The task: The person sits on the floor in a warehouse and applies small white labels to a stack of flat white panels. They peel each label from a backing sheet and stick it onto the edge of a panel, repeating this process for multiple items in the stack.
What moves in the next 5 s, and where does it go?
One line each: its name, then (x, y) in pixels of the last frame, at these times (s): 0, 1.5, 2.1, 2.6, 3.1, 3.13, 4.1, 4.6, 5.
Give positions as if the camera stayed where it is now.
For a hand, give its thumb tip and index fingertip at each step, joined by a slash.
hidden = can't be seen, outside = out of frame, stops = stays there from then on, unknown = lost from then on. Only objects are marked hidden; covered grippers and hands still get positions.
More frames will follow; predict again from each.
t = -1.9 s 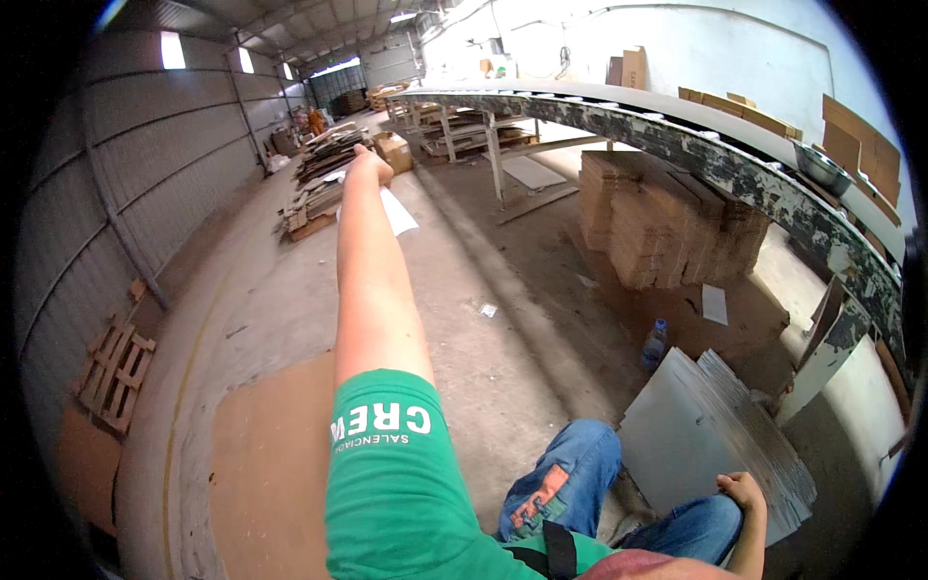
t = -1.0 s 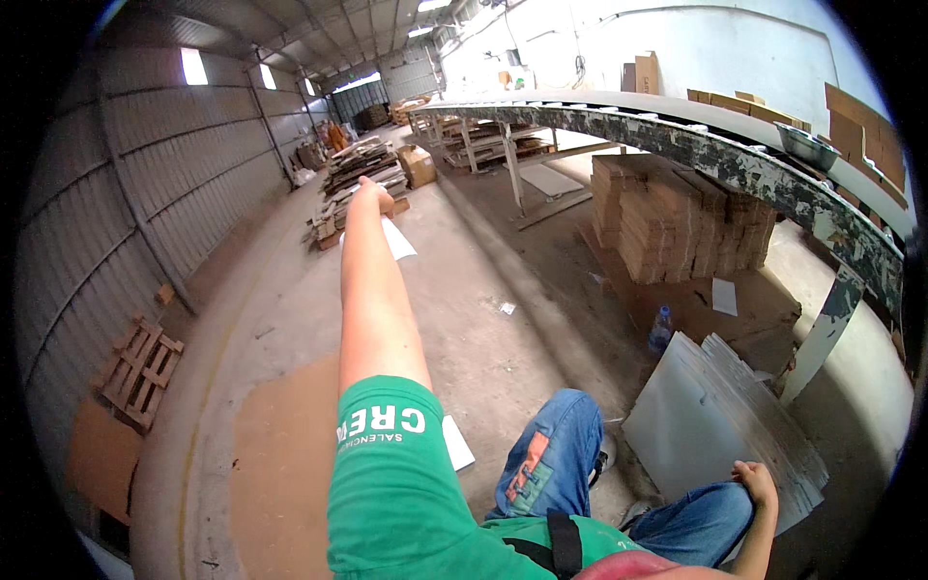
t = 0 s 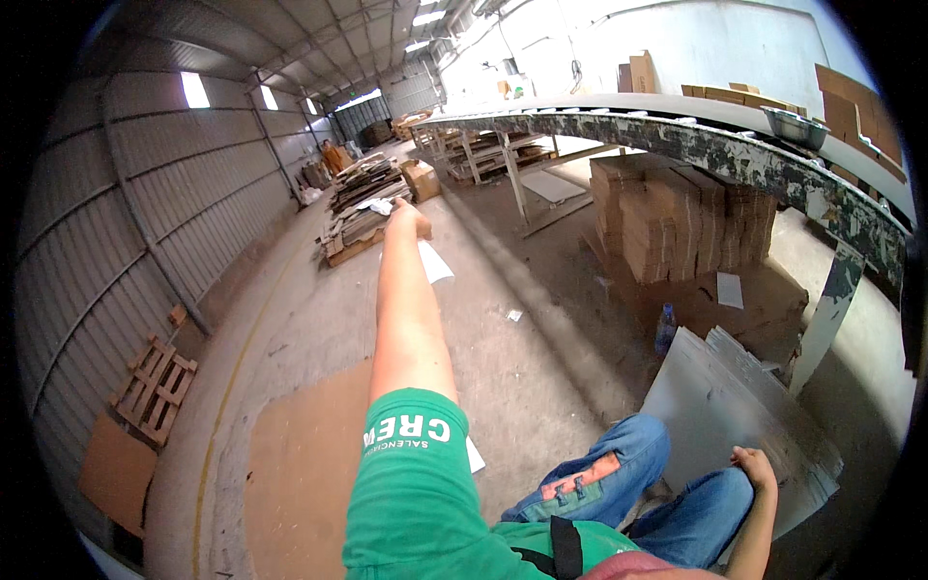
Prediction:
white label backing sheet: (434, 262) (728, 416) (727, 397) (729, 395) (734, 409) (732, 409) (657, 375) (659, 354) (645, 387)
flat white panel: (710, 413) (710, 413) (710, 413) (710, 413) (710, 413) (710, 413) (710, 413) (713, 456) (717, 468)
left hand: (428, 235)/(393, 199) (718, 429)/(727, 410) (725, 420)/(736, 403) (719, 409)/(728, 394) (724, 410)/(731, 398) (724, 409)/(732, 399) (657, 353)/(668, 342) (680, 361)/(662, 362) (674, 361)/(665, 363)
right hand: (736, 449)/(733, 463) (747, 443)/(765, 425) (735, 427)/(738, 416) (726, 417)/(731, 413) (732, 423)/(737, 418) (732, 424)/(737, 419) (770, 492)/(773, 490) (759, 503)/(762, 508) (778, 519)/(778, 521)

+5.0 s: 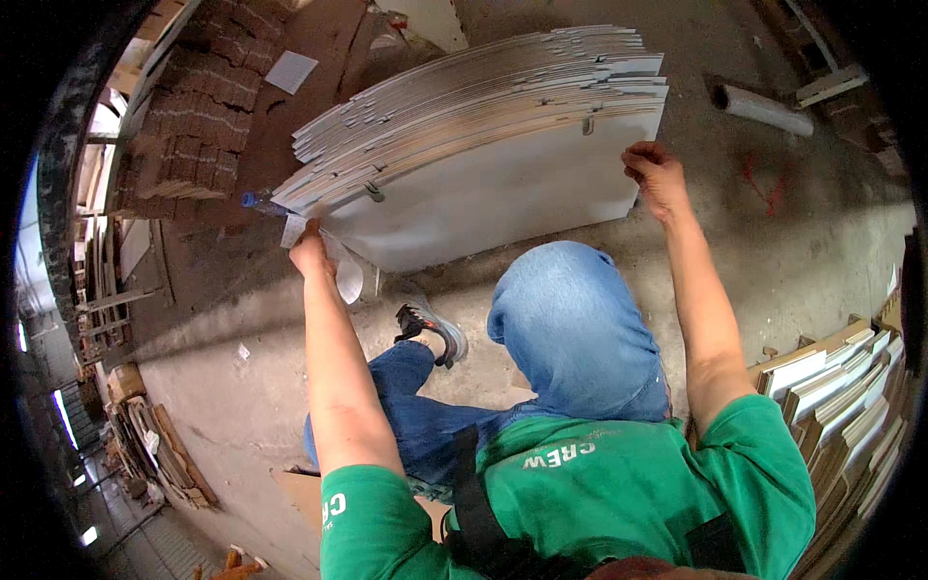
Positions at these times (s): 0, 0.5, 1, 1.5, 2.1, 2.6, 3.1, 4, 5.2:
white label backing sheet: (336, 264) (323, 253) (310, 216) (320, 264) (441, 214) (436, 221) (443, 216) (436, 226) (365, 185)
flat white panel: (490, 196) (479, 203) (509, 274) (509, 274) hidden hidden hidden hidden hidden
flat white panel: hidden hidden (483, 195) (495, 222) (475, 293) stops
flat white panel: hidden hidden hidden (487, 265) (487, 265) (487, 265) (487, 265) (487, 265) (544, 199)
left hand: (314, 215)/(316, 223) (330, 257)/(322, 248) (330, 195)/(331, 222) (314, 249)/(300, 245) (437, 239)/(419, 188) (446, 237)/(440, 198) (457, 233)/(453, 198) (415, 237)/(407, 210) (336, 196)/(323, 174)
right hand: (629, 152)/(630, 149) (624, 133)/(629, 119) (617, 133)/(628, 123) (632, 144)/(637, 135) (505, 224)/(500, 203) (459, 220)/(459, 210) (475, 220)/(471, 210) (607, 132)/(610, 131) (651, 142)/(649, 119)

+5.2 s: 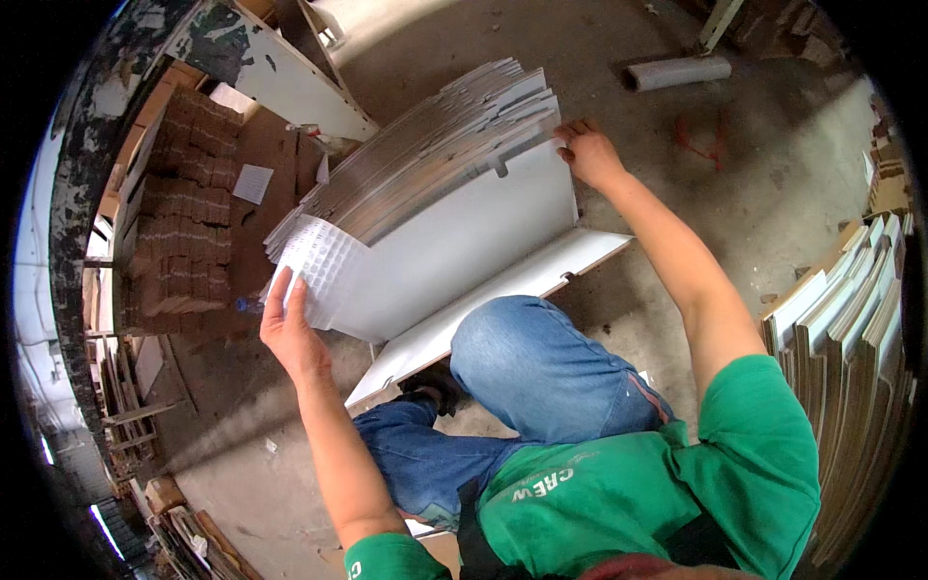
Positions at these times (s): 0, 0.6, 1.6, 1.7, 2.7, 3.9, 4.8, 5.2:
white label backing sheet: (322, 270) (322, 260) (441, 236) (439, 235) (430, 300) (416, 339) (335, 334) (314, 345)
flat white panel: (457, 239) (534, 287) (444, 329) stops
flat white panel: hidden (504, 184) (504, 184) (504, 184) (504, 184) (504, 184) (417, 261) (423, 263)
left hand: (301, 283)/(289, 268) (294, 278)/(281, 261) (413, 257)/(394, 229) (414, 258)/(394, 230) (414, 296)/(402, 275) (410, 285)/(421, 289) (290, 309)/(290, 312) (295, 315)/(297, 318)
right hand: (566, 151)/(557, 130) (603, 231)/(611, 225) (539, 231)/(532, 215) (533, 225)/(525, 205) (438, 279)/(446, 275) (444, 287)/(426, 280) (506, 158)/(517, 155) (530, 140)/(529, 140)

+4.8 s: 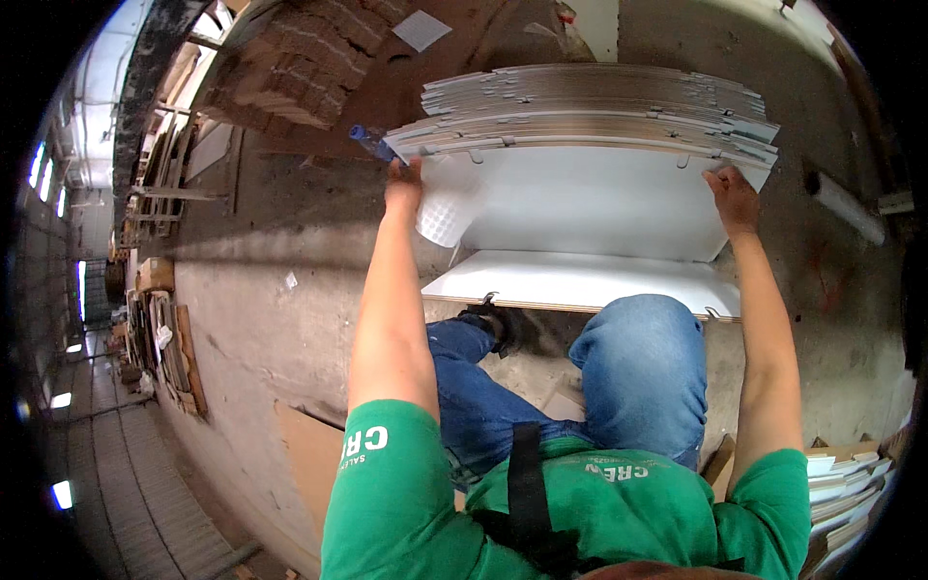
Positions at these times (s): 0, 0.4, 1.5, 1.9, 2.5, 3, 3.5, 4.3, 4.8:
white label backing sheet: (442, 212) (416, 210) (461, 196) (433, 230) (449, 230) (539, 210) (606, 190) (607, 200) (600, 212)
flat white panel: (580, 200) (591, 208) (603, 281) hidden hidden hidden hidden hidden hidden
flat white panel: hidden hidden (641, 216) (615, 269) (601, 284) hidden hidden hidden hidden
flat white panel: hidden hidden hidden (611, 196) (614, 198) (587, 277) stops
left hand: (412, 162)/(407, 164) (416, 171)/(414, 174) (441, 166)/(439, 171) (434, 194)/(431, 187) (445, 170)/(434, 186) (520, 159)/(515, 163) (602, 222)/(589, 201) (591, 228)/(582, 182) (591, 233)/(582, 189)
right hand: (708, 173)/(716, 177) (747, 180)/(743, 178) (758, 184)/(759, 184) (734, 176)/(742, 167) (741, 182)/(743, 162) (732, 263)/(733, 242) (632, 201)/(611, 188) (646, 229)/(656, 163) (631, 230)/(632, 196)

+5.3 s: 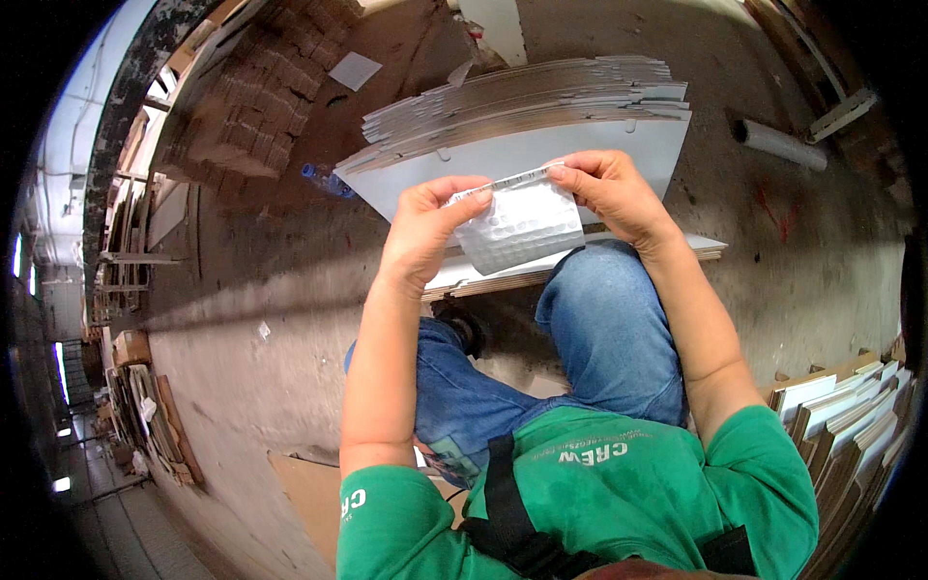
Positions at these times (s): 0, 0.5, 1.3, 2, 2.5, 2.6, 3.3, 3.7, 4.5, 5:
white label backing sheet: (519, 217) (506, 206) (498, 247) (366, 233) (357, 192) (354, 192) (336, 210) (382, 238) stops
flat white panel: (529, 157) (529, 157) (529, 157) (529, 157) (533, 173) (532, 174) (535, 261) (535, 261) hidden hidden
flat white panel: hidden hidden hidden hidden hidden hidden (519, 184) (529, 181) (539, 256) hidden
flat white panel: hidden hidden hidden hidden hidden hidden hidden hidden (526, 182) (532, 252)
left hand: (489, 199)/(490, 190) (465, 200)/(466, 190) (476, 214)/(483, 196) (342, 226)/(341, 208) (387, 168)/(379, 199) (387, 169)/(378, 197) (366, 181)/(353, 200) (366, 179)/(352, 197) (367, 184)/(356, 193) (359, 179)/(348, 206)
right hand: (552, 173)/(542, 174) (554, 155)/(552, 146) (490, 214)/(479, 206) (650, 145)/(651, 142) (666, 145)/(675, 143) (668, 144)/(677, 142) (648, 136)/(649, 134) (666, 137)/(675, 134) (664, 134)/(669, 138) (624, 135)/(630, 130)

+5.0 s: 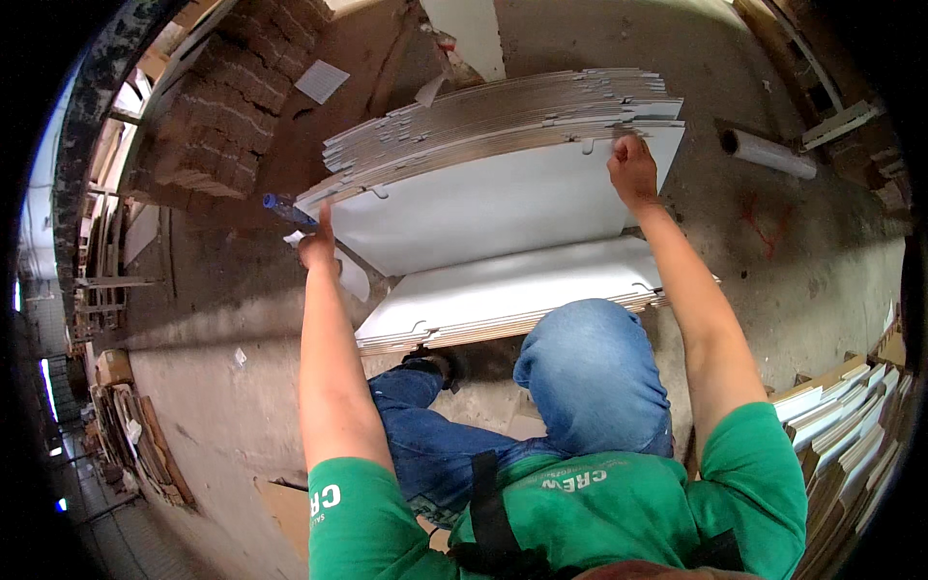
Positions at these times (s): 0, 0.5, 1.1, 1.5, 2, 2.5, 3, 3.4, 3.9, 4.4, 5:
white label backing sheet: (348, 273) (344, 268) (343, 280) (295, 242) (318, 288) (479, 242) (461, 274) (427, 254) (295, 272) (323, 265) (307, 227)
flat white panel: (490, 206) (501, 212) (501, 286) (501, 286) (501, 286) hidden hidden hidden hidden hidden hidden
flat white panel: hidden hidden (493, 203) (479, 212) (470, 238) (493, 288) (493, 288) (493, 288) (493, 288) (493, 288) hidden
flat white panel: hidden hidden hidden hidden (517, 275) (517, 275) (517, 275) (517, 275) (468, 214) (472, 219) (502, 286)
left hand: (324, 208)/(315, 234) (332, 212)/(319, 227) (324, 218)/(305, 234) (334, 212)/(316, 234) (307, 238)/(288, 243) (451, 252)/(443, 207) (459, 246)/(461, 217) (390, 233)/(395, 207) (314, 210)/(309, 222) (326, 220)/(318, 221) (318, 204)/(318, 220)
right hand: (611, 155)/(618, 150) (638, 146)/(644, 144) (610, 143)/(615, 139) (625, 160)/(634, 157) (593, 211)/(599, 189) (519, 237)/(504, 220) (494, 248)/(484, 239) (519, 209)/(510, 202) (605, 154)/(614, 154) (617, 147)/(617, 145) (609, 145)/(623, 145)

